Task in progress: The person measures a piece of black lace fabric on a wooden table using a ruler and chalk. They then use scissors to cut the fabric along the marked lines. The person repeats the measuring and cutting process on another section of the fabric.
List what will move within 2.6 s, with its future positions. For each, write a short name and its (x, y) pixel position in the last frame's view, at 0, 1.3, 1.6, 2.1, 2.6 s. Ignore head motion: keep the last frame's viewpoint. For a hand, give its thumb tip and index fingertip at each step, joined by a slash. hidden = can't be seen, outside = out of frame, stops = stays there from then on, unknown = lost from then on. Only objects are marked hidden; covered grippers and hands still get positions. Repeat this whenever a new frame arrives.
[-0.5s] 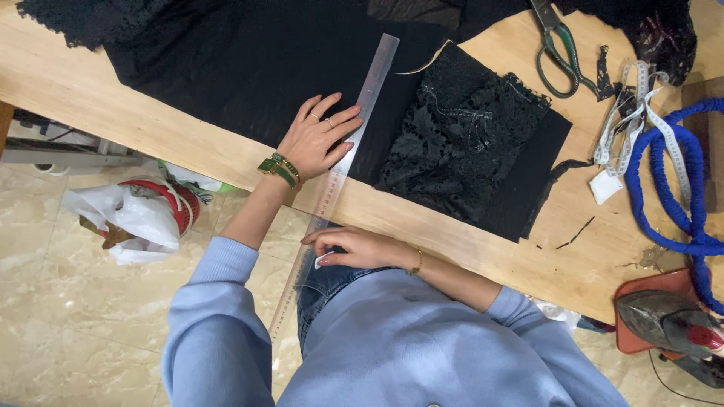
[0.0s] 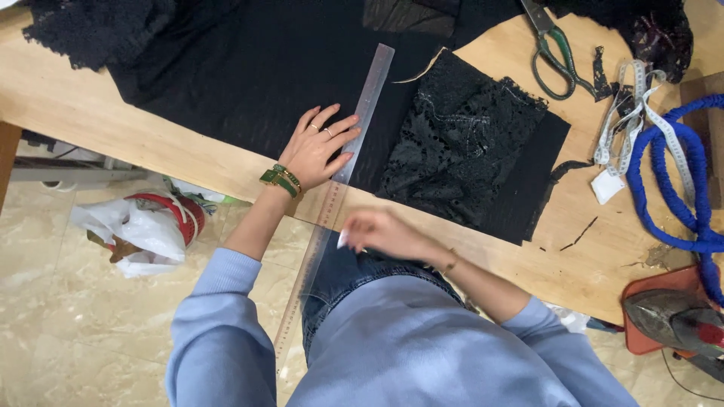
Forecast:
long metal ruler: (330, 208) (330, 210) (328, 206) (315, 169) (414, 176)
white tailor's chalk: (343, 239) (341, 217) (349, 241) (533, 184) hidden
left hand: (353, 153)/(358, 132) (354, 164)/(363, 124) (347, 174)/(337, 143) (322, 245)/(313, 241) (386, 225)/(376, 212)
right hand: (347, 236)/(342, 231) (347, 207)/(342, 205) (355, 243)/(352, 238) (537, 189)/(537, 190) (594, 96)/(602, 84)

